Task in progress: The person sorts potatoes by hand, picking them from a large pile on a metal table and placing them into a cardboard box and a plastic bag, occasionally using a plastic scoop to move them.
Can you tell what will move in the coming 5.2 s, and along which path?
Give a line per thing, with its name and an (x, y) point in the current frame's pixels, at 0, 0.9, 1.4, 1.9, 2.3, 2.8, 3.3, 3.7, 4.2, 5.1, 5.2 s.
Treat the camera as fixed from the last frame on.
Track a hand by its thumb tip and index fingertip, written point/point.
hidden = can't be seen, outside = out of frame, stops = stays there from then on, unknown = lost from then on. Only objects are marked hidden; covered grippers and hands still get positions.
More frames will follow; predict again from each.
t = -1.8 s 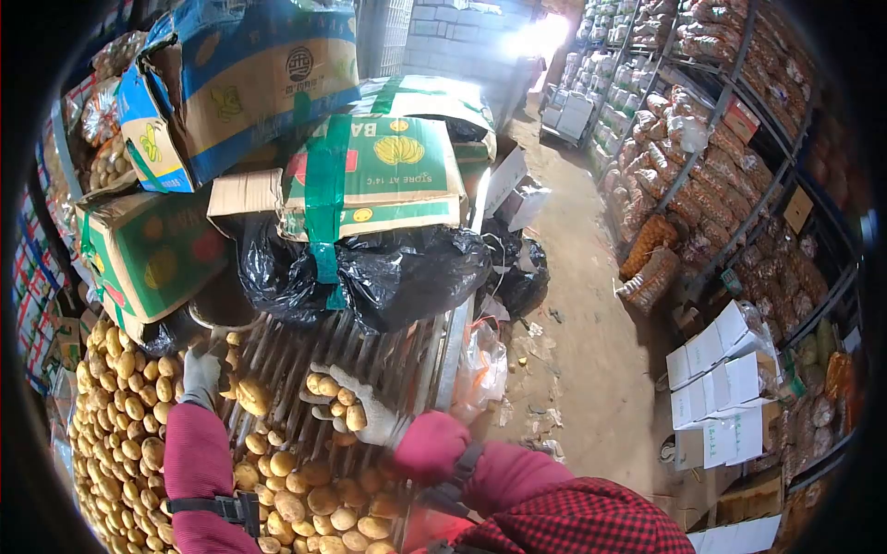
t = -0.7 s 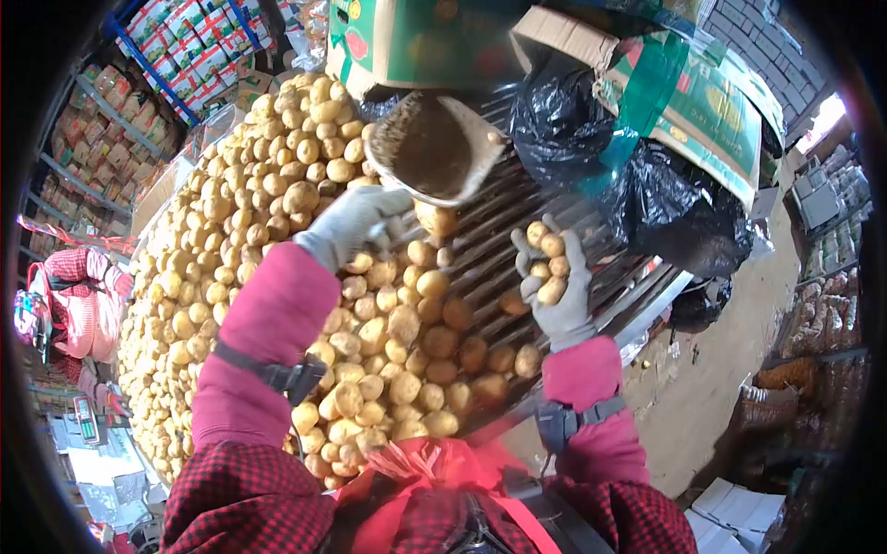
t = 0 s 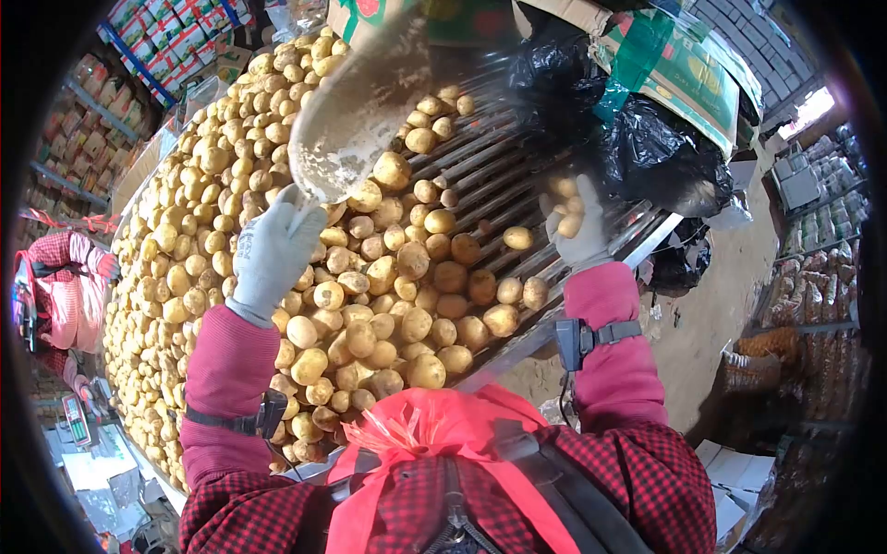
dirty white plastic scoop: (358, 118) (497, 199) (410, 196) stops
handful of small potatoes: (567, 206) (573, 186) (511, 192) stops
large round potato with a gash: hidden hidden hidden hidden hidden (369, 162) (337, 257) (374, 305) (415, 288) (407, 299) (408, 298)
large oblong muddy potato: hidden hidden hidden hidden hidden (378, 131) (370, 192) (391, 238) (444, 223) (433, 230) (435, 231)
round yellow potato: hidden hidden hidden (320, 211) (320, 211) (275, 182) (259, 222) (280, 222) (326, 202) (394, 178) (391, 179)
left hand: (322, 210)/(306, 205) (483, 218)/(488, 240) (366, 281)/(369, 248) (261, 363)/(253, 335) (300, 250)/(297, 202) (268, 173)/(282, 152) (216, 210)/(255, 187) (273, 198)/(283, 189) (356, 164)/(349, 155) (393, 205)/(390, 156) (391, 205)/(388, 156)
right hand: (585, 178)/(569, 179) (585, 157)/(568, 147) (541, 160)/(542, 140) (360, 210)/(359, 162) (358, 213)/(367, 175) (373, 120)/(363, 120) (402, 173)/(346, 172) (424, 211)/(371, 219) (484, 201)/(418, 207) (462, 211)/(406, 217) (465, 212)/(410, 218)

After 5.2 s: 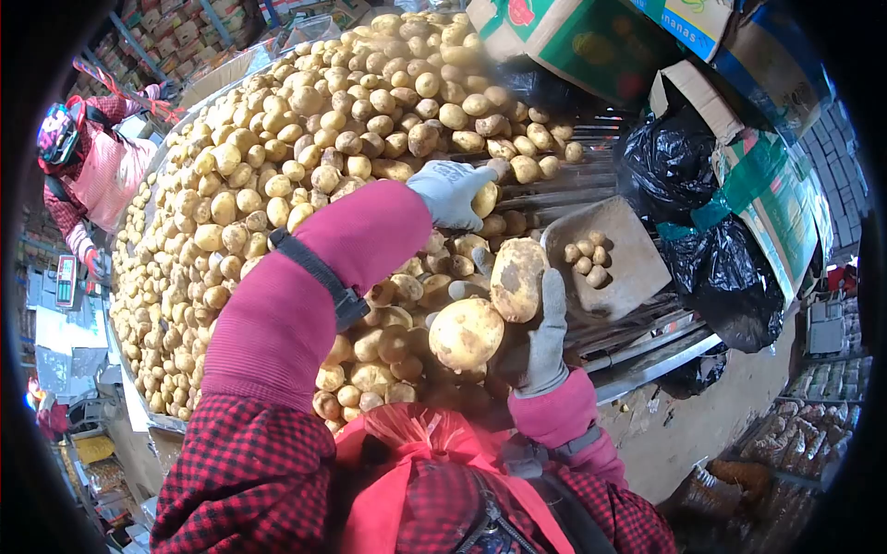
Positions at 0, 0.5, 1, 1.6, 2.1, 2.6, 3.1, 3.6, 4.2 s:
large round potato with a gash: (466, 334) (389, 362) (259, 436) (271, 503) (291, 488) (298, 480) (290, 508) (267, 503) (241, 507)
large oblong muddy potato: (518, 280) (411, 286) (223, 388) (238, 468) (251, 462) (251, 460) (243, 488) (228, 480) (217, 482)
round yellow potato: (484, 199) (259, 374) (228, 485) (293, 514) (310, 514) outside outside (318, 553) hidden
long speckled yellow potato: hidden (241, 303) (193, 458) (254, 490) (275, 497) outside hidden hidden hidden
left hand: (475, 226)/(490, 175) (224, 358)/(217, 252) (198, 491)/(186, 458) (243, 521)/(234, 484) (269, 525)/(261, 495) outside outside (311, 553)/(299, 550) (254, 511)/(226, 498)
right hand: (556, 275)/(498, 255) (463, 263)/(384, 251) (212, 377)/(207, 367) (232, 479)/(224, 454) (234, 454)/(234, 455) (236, 465)/(239, 448) (229, 487)/(236, 482) (211, 481)/(223, 470) (215, 484)/(217, 479)

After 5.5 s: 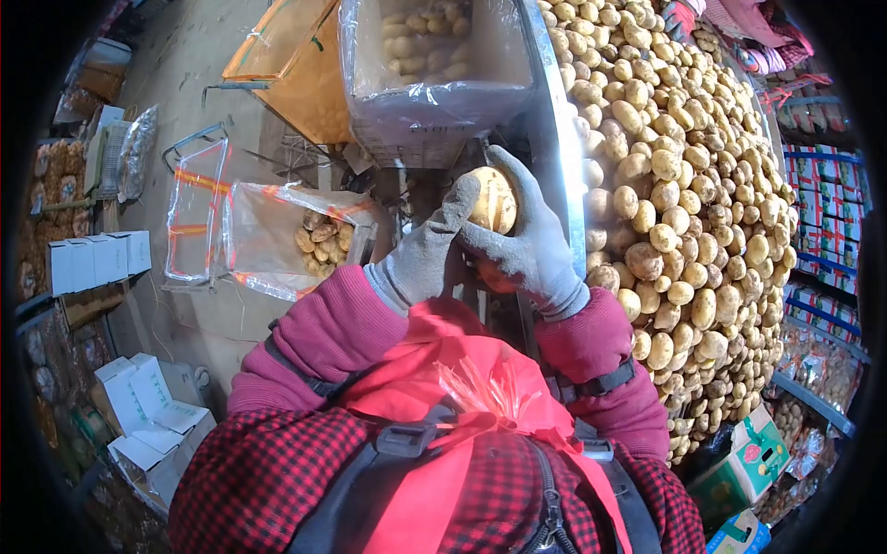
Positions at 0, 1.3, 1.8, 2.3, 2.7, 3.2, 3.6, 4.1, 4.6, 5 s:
large round potato with a gash: (486, 202) (426, 231) (200, 271) (158, 246) (224, 235) hidden hidden hidden hidden hidden
large oblong muddy potato: hidden (470, 267) (234, 277) hidden hidden hidden hidden hidden hidden hidden
left hand: (458, 181)/(506, 194) (383, 232)/(441, 211) (175, 288)/(209, 246) (144, 252)/(168, 235) (199, 232)/(239, 230) (300, 275)/(289, 244) (388, 281)/(383, 246) (389, 280)/(384, 243) (606, 91)/(623, 49) (656, 46)/(664, 21)
right hand: (464, 228)/(497, 156) (483, 292)/(485, 233) (465, 271)/(465, 241) (356, 301)/(364, 290) (374, 296)/(385, 273) (501, 320)/(512, 278) (591, 299)/(586, 260) (591, 312)/(589, 272) (696, 246)/(690, 212) (719, 176)/(715, 163)

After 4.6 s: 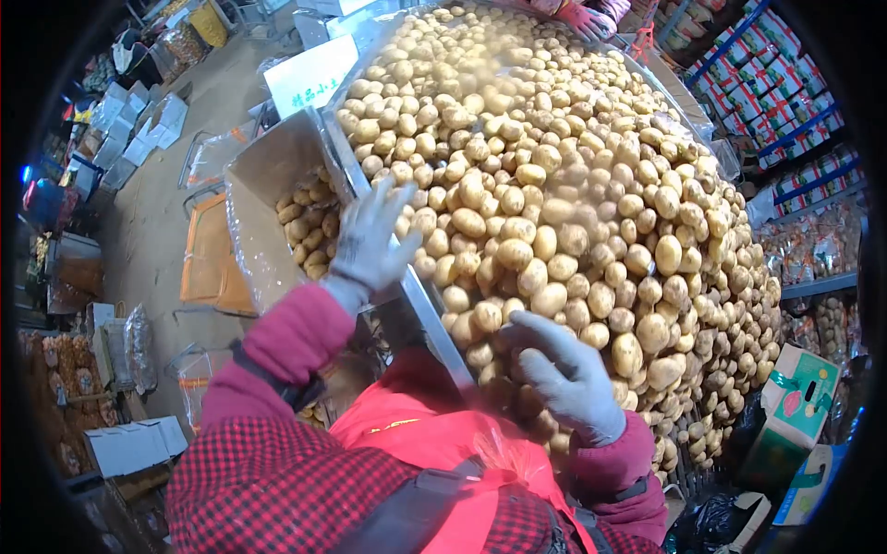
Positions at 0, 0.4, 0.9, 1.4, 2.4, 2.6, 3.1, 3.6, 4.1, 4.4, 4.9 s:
left hand: (415, 235)/(407, 185) (478, 112)/(475, 77) (505, 72)/(504, 50) (430, 158)/(441, 117) (600, 130)/(599, 113) (582, 127)/(587, 107) (454, 136)/(466, 117) (508, 129)/(530, 114) (519, 68)/(527, 49) (507, 117)/(526, 102) (500, 77)/(514, 66)
right hand: (524, 356)/(517, 317) (565, 233)/(563, 214) (569, 229)/(560, 212) (569, 229)/(560, 212) (574, 226)/(564, 206) (576, 228)/(566, 208) (579, 215)/(568, 204) (567, 168)/(558, 157) stops

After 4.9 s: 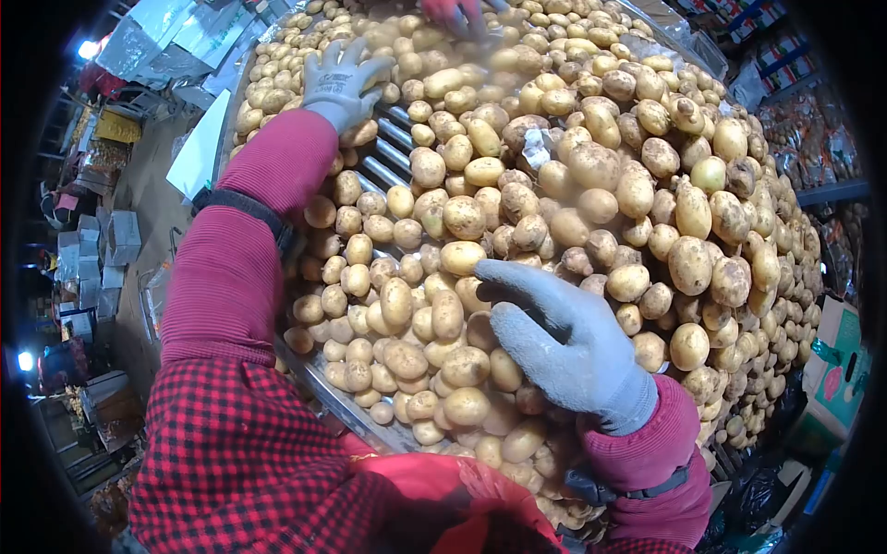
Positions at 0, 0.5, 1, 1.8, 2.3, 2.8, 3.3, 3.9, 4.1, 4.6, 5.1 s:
small potato with a root: hidden hidden hidden hidden hidden hidden hidden hidden hidden (573, 316) (563, 298)
left hand: (376, 87)/(387, 61) (538, 137)/(537, 117) (357, 162)/(358, 136) (364, 145)/(398, 106) (500, 159)/(513, 123) (432, 120)/(435, 99) (421, 66)/(423, 42) (460, 150)/(468, 130) (463, 157)/(467, 134) (518, 71)/(512, 32) (483, 50)/(487, 30)
right hand: (499, 319)/(489, 270) (504, 311)/(486, 269) (499, 315)/(486, 273) (502, 311)/(485, 269) (495, 310)/(481, 269) (500, 315)/(489, 270) (506, 316)/(492, 270) (520, 295)/(502, 257) (561, 255)/(529, 227) (589, 250)/(538, 235) (577, 239)/(523, 235)

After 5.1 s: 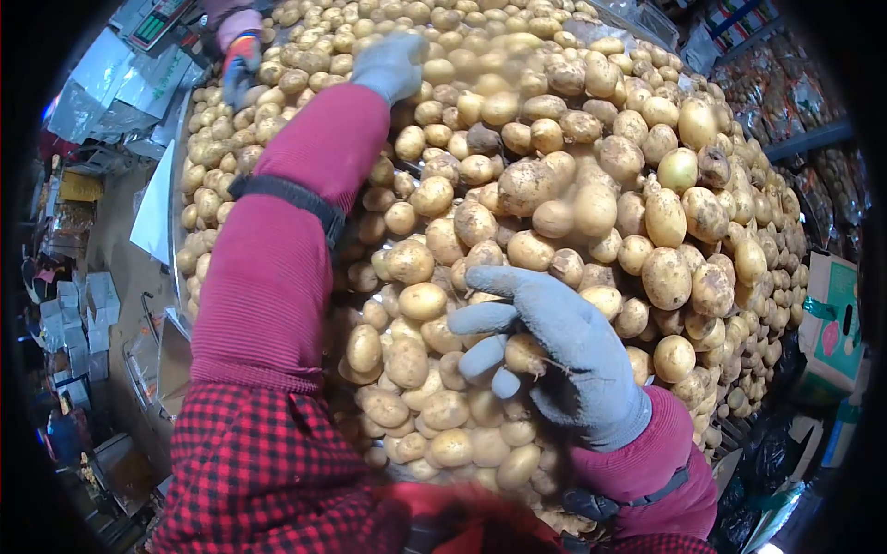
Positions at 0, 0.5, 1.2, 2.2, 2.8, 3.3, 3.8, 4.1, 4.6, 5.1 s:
greenish potato: hidden (255, 247) (249, 531) (369, 532) (377, 542) (351, 553) (256, 533) hidden hidden hidden
small potato with a root: (525, 355) (509, 363) (514, 324) hidden hidden hidden hidden hidden (488, 384) (497, 395)
left hand: (416, 63)/(418, 41) (280, 249)/(262, 190) (258, 514)/(231, 514) (374, 531)/(355, 517) (389, 543)/(365, 532) (359, 547)/(342, 545) (261, 521)/(251, 515) (194, 468)/(175, 466) (277, 399)/(231, 349) (409, 152)/(415, 108)
right hand: (532, 293)/(475, 285) (515, 315)/(465, 293) (521, 290)/(472, 257) (510, 274)/(469, 238) (538, 271)/(483, 229) (515, 272)/(477, 232) (509, 298)/(472, 253) (507, 314)/(468, 284) (480, 338)/(438, 314) (476, 377)/(446, 317)

